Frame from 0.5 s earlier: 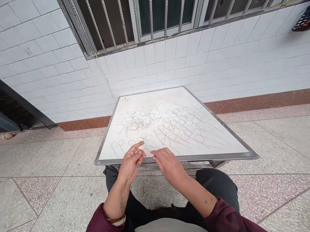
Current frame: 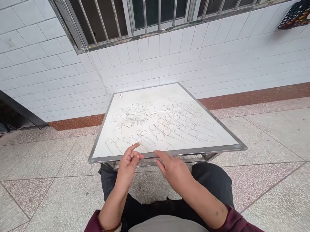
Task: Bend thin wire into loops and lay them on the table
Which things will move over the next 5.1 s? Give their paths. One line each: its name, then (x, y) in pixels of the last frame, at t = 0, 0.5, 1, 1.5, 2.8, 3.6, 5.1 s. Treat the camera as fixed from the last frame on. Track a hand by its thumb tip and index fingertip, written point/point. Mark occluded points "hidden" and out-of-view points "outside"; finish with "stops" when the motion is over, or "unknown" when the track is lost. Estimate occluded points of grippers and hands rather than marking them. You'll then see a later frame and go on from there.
thin wire piece: (149, 155) (150, 157) (147, 162) (144, 172) (149, 170) hidden (154, 177)
left hand: (140, 153)/(139, 143) (144, 162)/(143, 147) (141, 164)/(132, 147) (140, 171)/(134, 157) (147, 171)/(150, 159) (149, 174)/(158, 161) (152, 180)/(156, 163)
right hand: (156, 158)/(154, 151) (154, 160)/(151, 155) (150, 166)/(145, 161) (146, 176)/(141, 176) (150, 173)/(148, 175) (152, 168)/(156, 174) (159, 177)/(153, 177)

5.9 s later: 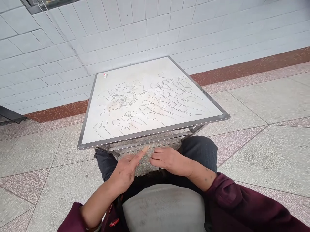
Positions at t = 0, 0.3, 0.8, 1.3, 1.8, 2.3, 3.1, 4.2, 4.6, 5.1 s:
left hand: (137, 163)/(146, 149) (138, 161)/(143, 144) (139, 161)/(143, 144) (129, 160)/(136, 144) (140, 159)/(154, 150) (141, 149)/(126, 135) (142, 149)/(131, 136) (140, 148)/(135, 136) (142, 151)/(138, 137) (141, 151)/(137, 139)
right hand: (155, 163)/(156, 166) (151, 161)/(147, 158) (154, 161)/(147, 161) (156, 158)/(152, 154) (147, 156)/(146, 165) (150, 152)/(145, 153) (146, 154)/(145, 155) (151, 149)/(149, 150) (151, 151)/(151, 155) (150, 154)/(151, 158)

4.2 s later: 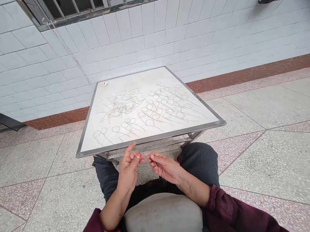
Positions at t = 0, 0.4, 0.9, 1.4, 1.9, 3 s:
thin wire piece: (146, 157) (147, 160) (146, 161) (144, 159) (144, 158) (142, 122)
left hand: (139, 155)/(135, 143) (141, 158)/(137, 144) (140, 158)/(137, 146) (139, 157)/(133, 145) (132, 153)/(128, 145) (131, 161)/(131, 154)
right hand: (151, 156)/(149, 157) (150, 157)/(150, 162) (149, 160)/(150, 165) (149, 159)/(147, 162) (149, 160)/(151, 163) (144, 126)/(144, 126)

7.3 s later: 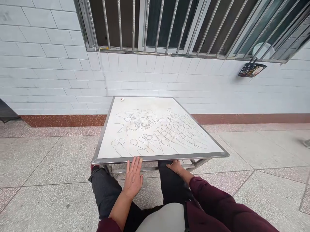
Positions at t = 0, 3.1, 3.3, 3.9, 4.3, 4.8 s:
thin wire piece: hidden (117, 121) (114, 111) (167, 150) (171, 155) (179, 161)
left hand: (139, 172)/(143, 159) (117, 124)/(117, 124) (113, 117)/(110, 114) (164, 144)/(158, 138) (156, 146)/(150, 139) (168, 152)/(161, 141)
right hand: (168, 163)/(171, 159) (159, 160)/(156, 161) (161, 159)/(157, 160) (171, 152)/(171, 141) (170, 145)/(164, 146) (168, 151)/(164, 151)

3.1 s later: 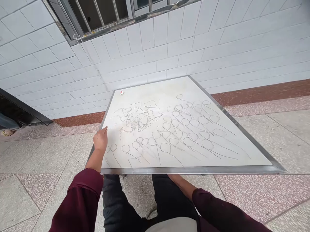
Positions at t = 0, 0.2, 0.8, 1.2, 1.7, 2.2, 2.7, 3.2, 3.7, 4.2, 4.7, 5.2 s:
thin wire piece: (107, 126) (94, 119) (147, 178) (153, 186) (164, 197) (153, 179) (168, 158) (172, 160) (161, 171) (147, 174) (141, 175) (141, 173)
left hand: (106, 130)/(108, 128) (91, 128)/(92, 123) (140, 172)/(139, 157) (130, 172)/(128, 158) (145, 184)/(142, 161) (147, 183)/(145, 161) (162, 158)/(152, 140) (174, 158)/(159, 137) (151, 169)/(142, 150) (143, 178)/(136, 154) (143, 184)/(134, 157) (143, 177)/(137, 156)
right hand: (162, 166)/(160, 165) (164, 165)/(161, 163) (151, 183)/(146, 173) (152, 172)/(146, 171) (149, 179)/(146, 177) (162, 180)/(156, 186) (175, 159)/(171, 165) (177, 157)/(173, 164) (171, 171)/(166, 169) (146, 184)/(147, 175) (145, 189)/(143, 185) (154, 175)/(147, 173)

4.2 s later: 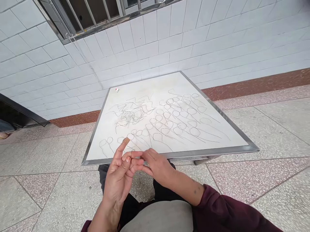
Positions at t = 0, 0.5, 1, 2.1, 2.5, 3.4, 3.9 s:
thin wire piece: (138, 157) (132, 158) (133, 157) (132, 156) (136, 163) stops
left hand: (132, 157)/(127, 140) (132, 161)/(125, 142) (132, 157)/(128, 142) (130, 159)/(116, 144) (135, 167)/(131, 153) (137, 170)/(138, 155) (137, 166)/(135, 151)
right hand: (137, 166)/(138, 159) (136, 171)/(135, 168) (146, 161)/(140, 159) (140, 165)/(133, 161) (141, 166)/(139, 171) (140, 164)/(140, 167) (143, 163)/(140, 165)

